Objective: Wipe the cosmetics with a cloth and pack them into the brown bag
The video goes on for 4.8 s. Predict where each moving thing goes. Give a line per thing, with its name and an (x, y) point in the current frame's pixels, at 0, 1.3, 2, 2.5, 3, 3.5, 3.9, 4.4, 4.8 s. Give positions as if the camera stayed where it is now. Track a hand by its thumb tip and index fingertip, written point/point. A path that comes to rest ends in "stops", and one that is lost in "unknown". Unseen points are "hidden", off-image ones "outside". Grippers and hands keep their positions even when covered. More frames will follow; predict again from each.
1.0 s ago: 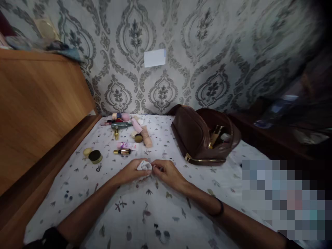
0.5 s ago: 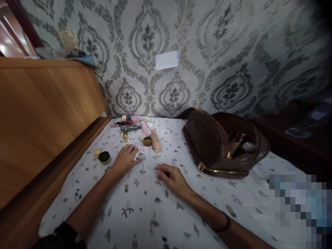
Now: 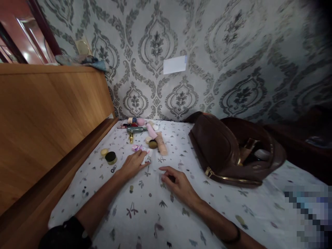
white cloth: (147, 159) (154, 165) (147, 164) (150, 167) (151, 168) (160, 171) (159, 172) (171, 169) (247, 179)
small dark bottle with gold cap: hidden (167, 174) (163, 172) (163, 177) (160, 174) (169, 168) (172, 169) (207, 175) (280, 183)
left hand: (149, 162)/(148, 157) (160, 165)/(156, 170) (152, 153)/(154, 153) (156, 162)/(151, 168) (152, 158)/(153, 159) (163, 171)/(161, 169) (167, 178)/(164, 174) (176, 173)/(178, 172) (225, 168)/(265, 165)
right hand: (162, 175)/(157, 170) (162, 178)/(162, 174) (162, 176)/(162, 172) (159, 180)/(157, 174) (159, 179)/(159, 173) (161, 174)/(165, 171) (171, 167)/(169, 170) (212, 168)/(207, 173) (267, 172)/(263, 176)

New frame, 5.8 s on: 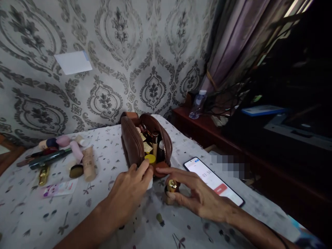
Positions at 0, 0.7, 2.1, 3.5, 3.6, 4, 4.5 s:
white cloth: (150, 183) (147, 188) (158, 190) (153, 187) (153, 187) (153, 186) (145, 172)
small dark bottle with gold cap: (172, 187) (156, 145) (150, 144) hidden hidden hidden (145, 151)
left hand: (134, 185)/(151, 168) (136, 181)/(155, 166) (143, 189)/(158, 181) (141, 187)/(153, 183) (142, 186)/(153, 182) (139, 187)/(152, 182) (128, 168)/(143, 164)
right hand: (168, 193)/(165, 191) (154, 150)/(151, 146) (150, 147)/(149, 144) (147, 148)/(149, 150) (146, 149)/(148, 153) (146, 150)/(149, 154) (153, 152)/(154, 155)

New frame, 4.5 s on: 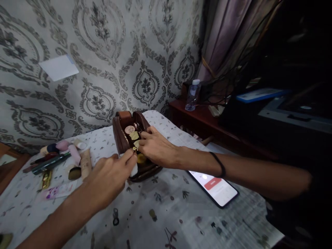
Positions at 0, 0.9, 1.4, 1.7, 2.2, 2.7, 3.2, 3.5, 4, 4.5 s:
white cloth: (133, 170) (136, 160) hidden hidden hidden hidden hidden hidden hidden (82, 218)
left hand: (116, 168)/(133, 163) (128, 161)/(132, 162) (105, 168)/(131, 157) (106, 168)/(133, 155) (106, 175)/(134, 166) (107, 177)/(136, 169) (111, 179)/(124, 181) (109, 180)/(127, 180) (93, 188)/(122, 180) (64, 230)/(94, 199)
right hand: (143, 150)/(144, 153) (151, 164)/(152, 173) (150, 162)/(147, 171) (154, 160)/(151, 167) (141, 146)/(140, 149) (135, 149)/(133, 155) (139, 162)/(140, 161) (139, 166)/(143, 164) (138, 154)/(143, 158) unknown

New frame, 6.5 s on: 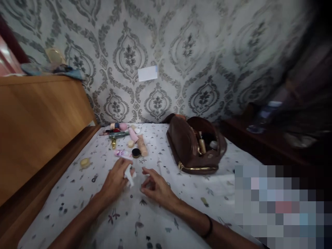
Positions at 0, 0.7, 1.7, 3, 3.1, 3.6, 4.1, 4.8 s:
white cloth: (129, 175) (141, 178) (148, 189) (144, 178) (142, 177) (136, 173) (141, 172) (140, 170)
green jar with dark lid: hidden (148, 182) (155, 182) (152, 176) (151, 176) (147, 179) (148, 176) (146, 181)
left hand: (131, 169)/(133, 166) (143, 164)/(148, 167) (150, 182)/(156, 169) (146, 173)/(148, 165) (144, 170)/(149, 165) (139, 163)/(142, 168) (147, 173)/(148, 172) (145, 170)/(146, 172)
right hand: (142, 190)/(139, 170) (142, 191)/(141, 177) (150, 185)/(148, 175) (144, 184)/(145, 172) (145, 186)/(145, 172) (145, 189)/(144, 168) stops

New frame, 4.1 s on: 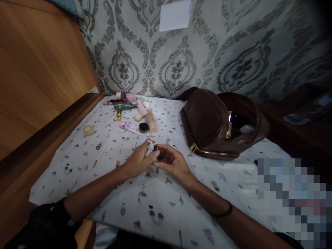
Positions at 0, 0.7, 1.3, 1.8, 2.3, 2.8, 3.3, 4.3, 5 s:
white cloth: (151, 147) (150, 146) (151, 151) (148, 151) (147, 151) (146, 159) (148, 154) (225, 120) hidden
green jar with dark lid: (157, 153) (154, 157) (158, 152) (156, 151) (155, 150) (154, 149) (159, 154) (283, 118) (243, 107)
brown leather bag: (222, 124) (222, 124) (222, 124) (222, 124) (222, 124) (222, 124) (222, 124) (235, 128) (234, 125)
left hand: (159, 150)/(158, 148) (156, 147)/(155, 148) (162, 162)/(157, 145) (162, 163)/(161, 150) (161, 160)/(162, 150) (160, 158)/(157, 159) (157, 148)/(155, 150) (212, 118)/(240, 111) (210, 122)/(235, 118)
right hand: (153, 164)/(155, 147) (154, 164)/(153, 145) (159, 155)/(156, 148) (156, 160)/(161, 146) (159, 156)/(160, 145) (159, 158)/(159, 148) (158, 158)/(157, 146) (310, 115)/(286, 106) (248, 108)/(240, 98)

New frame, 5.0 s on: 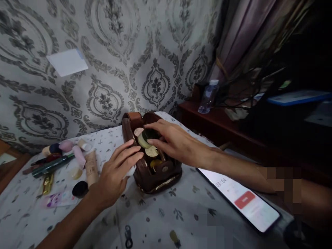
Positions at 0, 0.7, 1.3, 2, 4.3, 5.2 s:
white cloth: hidden hidden hidden (131, 174) (132, 173) (117, 195)
left hand: (127, 166)/(144, 154) (135, 167)/(144, 152) (133, 166)/(143, 153) (131, 165)/(143, 153) (136, 169)/(144, 152) (119, 188)/(126, 168)
right hand: (149, 139)/(142, 129) (148, 156)/(147, 157) (147, 159)/(144, 163) (145, 162)/(144, 163) (154, 165)/(154, 167) (160, 173)/(157, 178)

